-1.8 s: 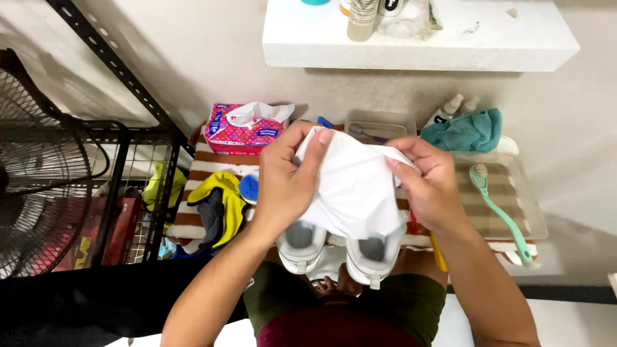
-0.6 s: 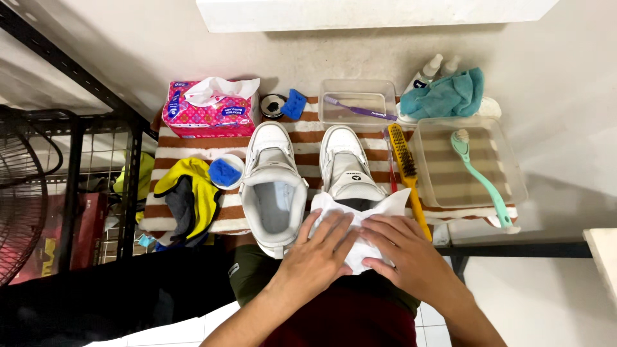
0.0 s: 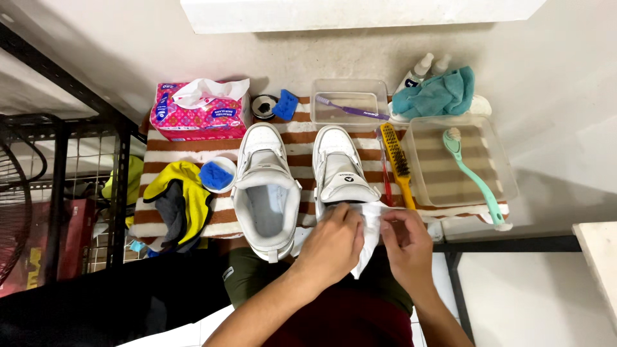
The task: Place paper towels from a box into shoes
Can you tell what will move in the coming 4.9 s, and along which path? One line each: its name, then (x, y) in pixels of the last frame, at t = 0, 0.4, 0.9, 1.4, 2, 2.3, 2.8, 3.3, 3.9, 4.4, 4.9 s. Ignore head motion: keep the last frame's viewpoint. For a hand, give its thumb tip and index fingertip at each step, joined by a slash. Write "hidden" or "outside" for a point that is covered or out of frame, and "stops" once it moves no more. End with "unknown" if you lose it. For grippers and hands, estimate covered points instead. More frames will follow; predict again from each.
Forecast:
white paper towel: (369, 234) (366, 233) (332, 251) stops
white paper towel: hidden hidden hidden (241, 119) (344, 221) (350, 237) (314, 280) (347, 243) (380, 205) (404, 251) (362, 212)
white paper towel: hidden hidden hidden (154, 105) (195, 101) (205, 99) (278, 199) (310, 169) (323, 183) (374, 141) (308, 179)
left hand: (364, 230)/(360, 225) (361, 227)/(352, 220) (220, 96)/(180, 54) (224, 128)/(228, 127) (224, 120)/(214, 83) (188, 92)/(194, 90) (306, 136)/(325, 135) (310, 172)/(325, 124) (343, 174)/(368, 121) (321, 132)/(339, 120) (291, 156)/(307, 146)
right hand: (383, 225)/(380, 218) (382, 217)/(380, 202) (409, 213)/(402, 216) (395, 212)/(394, 197) (387, 201)/(389, 192) (377, 223)/(371, 208) (318, 244)/(313, 235) (361, 186)/(363, 164) (370, 187)/(357, 184) (423, 217)/(415, 194) (407, 151)/(398, 150)

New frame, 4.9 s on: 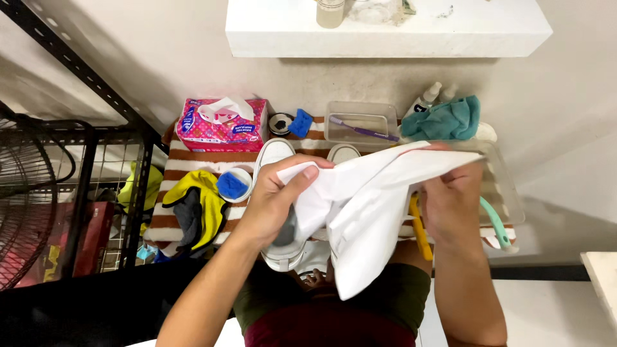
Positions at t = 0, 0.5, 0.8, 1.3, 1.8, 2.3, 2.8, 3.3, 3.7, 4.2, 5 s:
white paper towel: (376, 222) (393, 221) (390, 262) hidden hidden hidden hidden hidden hidden hidden hidden
white paper towel: (328, 188) (329, 213) (354, 205) (365, 224) (408, 224) (389, 258) (388, 235) (374, 250) (368, 253) (377, 223) (382, 223)
left hand: (312, 167)/(327, 159) (310, 250)/(341, 176) (358, 265)/(362, 186) (354, 185)/(354, 181) (343, 216)/(345, 212) (357, 214)/(360, 207) (378, 249)/(371, 222) (374, 230)/(374, 222) (382, 233)/(378, 221) (369, 263)/(383, 258) (381, 232)/(375, 241)
right hand: (419, 167)/(411, 166) (415, 178)/(398, 169) (397, 186)/(381, 180) (389, 204)/(395, 192) (453, 242)/(456, 231) (414, 225)/(421, 204) (403, 221)/(408, 209) (391, 244)/(402, 212) (382, 230)/(390, 204) (369, 228)/(386, 206) (393, 215)/(379, 192)

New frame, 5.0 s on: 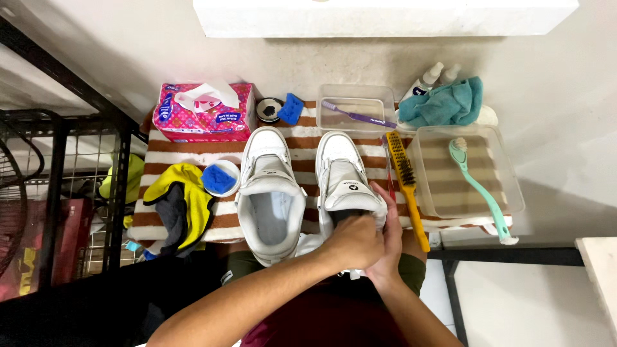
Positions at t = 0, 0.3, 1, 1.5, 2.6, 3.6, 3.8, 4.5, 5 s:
white paper towel: (379, 217) (375, 229) (373, 223) (364, 244) (363, 255) stops
white paper towel: (206, 95) (206, 95) (206, 95) (206, 95) (266, 130) (357, 188) (348, 193) (341, 180) (345, 184)
left hand: (378, 228)/(372, 236) (358, 259)/(360, 230) (369, 248)/(355, 246) (369, 227)/(372, 225) (251, 89)/(255, 92) (336, 131)/(324, 119) (319, 170)/(317, 122) (342, 206)/(337, 177) (356, 228)/(331, 172)
right hand: (391, 209)/(377, 183) (409, 221)/(397, 202) (400, 223)/(387, 193) (400, 209)/(378, 182) (375, 204)/(390, 164) (392, 158)/(392, 132) (387, 177)/(387, 155) (361, 211)/(340, 170) (350, 230)/(342, 167)

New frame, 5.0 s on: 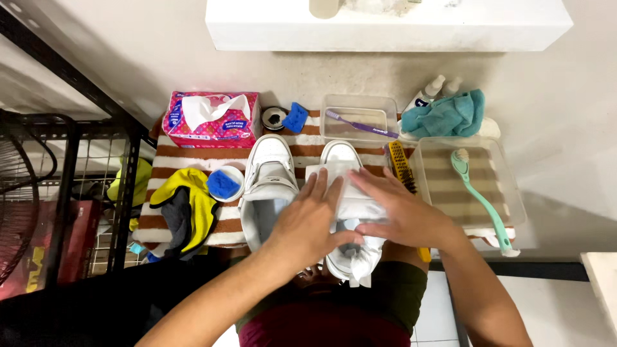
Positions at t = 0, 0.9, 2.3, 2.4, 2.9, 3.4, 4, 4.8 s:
white paper towel: (212, 109) (267, 131) (354, 205) (353, 201) (350, 199) (336, 201) (338, 203) (352, 213)
left hand: (358, 236)/(334, 181) (247, 130)/(254, 117) (349, 224)/(342, 175) (348, 225)/(337, 179) (338, 214)/(332, 190) (337, 250)/(320, 219) (333, 239)/(328, 209) (332, 230)/(341, 203)
right hand: (352, 238)/(345, 176) (382, 212)/(376, 178) (349, 225)/(342, 177) (350, 221)/(341, 178) (356, 221)/(333, 182) (359, 212)/(338, 199) (354, 218)/(337, 196) (357, 208)/(348, 204)

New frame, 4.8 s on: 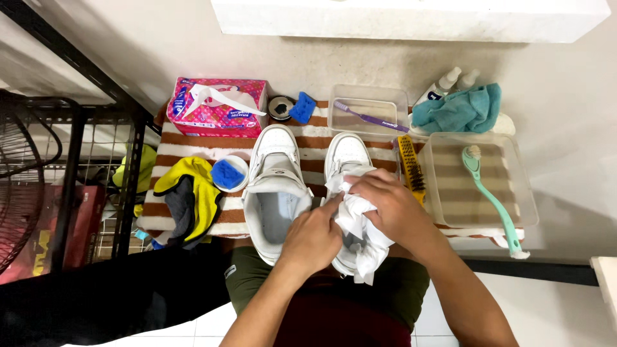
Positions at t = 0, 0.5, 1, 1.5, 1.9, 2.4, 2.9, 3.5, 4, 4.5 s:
white paper towel: (354, 207) (365, 208) (356, 203) (356, 201) (356, 200) (389, 216) (377, 211) (373, 221) (374, 212) (375, 205)
left hand: (333, 224)/(343, 197) (349, 220)/(353, 184) (345, 224)/(345, 180) (341, 222)/(345, 173) (331, 213)/(345, 182) (377, 222)/(386, 181) (351, 207)/(373, 198) (343, 201)/(365, 199) (339, 200)/(367, 202) (340, 200)/(363, 194)
right hand: (359, 203)/(350, 198) (361, 205)/(358, 199) (366, 215)/(354, 199) (359, 217)/(352, 199) (363, 212)/(352, 186) (389, 217)/(388, 173) (373, 237)/(390, 177) (368, 237)/(390, 180) (376, 225)/(385, 182) (393, 215)/(391, 180)

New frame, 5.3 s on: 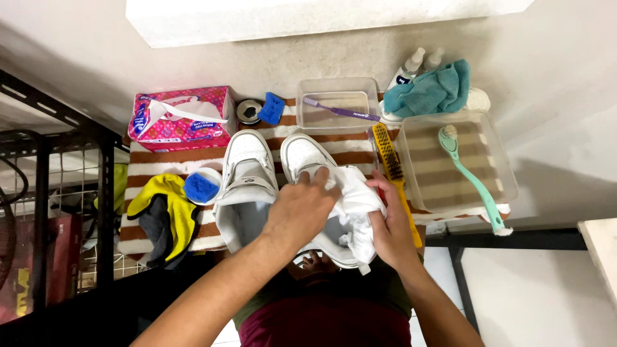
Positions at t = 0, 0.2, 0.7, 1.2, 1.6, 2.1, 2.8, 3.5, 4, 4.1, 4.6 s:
white paper towel: (355, 200) (356, 198) (358, 200) (343, 195) (337, 197) (328, 193) (329, 198) (326, 205) stops
white sneaker: (247, 197) (247, 197) (247, 197) (247, 197) (247, 197) (247, 197) (247, 197) (247, 197) (243, 211) (237, 212) (222, 215)
left hand: (322, 199)/(332, 199) (329, 207)/(333, 201) (325, 201)/(337, 198) (339, 210)/(331, 172) (311, 205)/(312, 192) (314, 201)/(315, 190) (321, 224)/(313, 175) (229, 191)/(203, 170) (215, 223)/(214, 196) (207, 224)/(206, 198) (182, 229)/(186, 184)
right hand: (374, 208)/(366, 183) (374, 209)/(365, 182) (372, 211)/(364, 175) (346, 206)/(336, 176) (350, 211)/(342, 191) (328, 210)/(314, 165) (337, 215)/(323, 180) (347, 214)/(337, 169) (356, 218)/(348, 176) (355, 219)/(344, 177) (360, 211)/(353, 170)

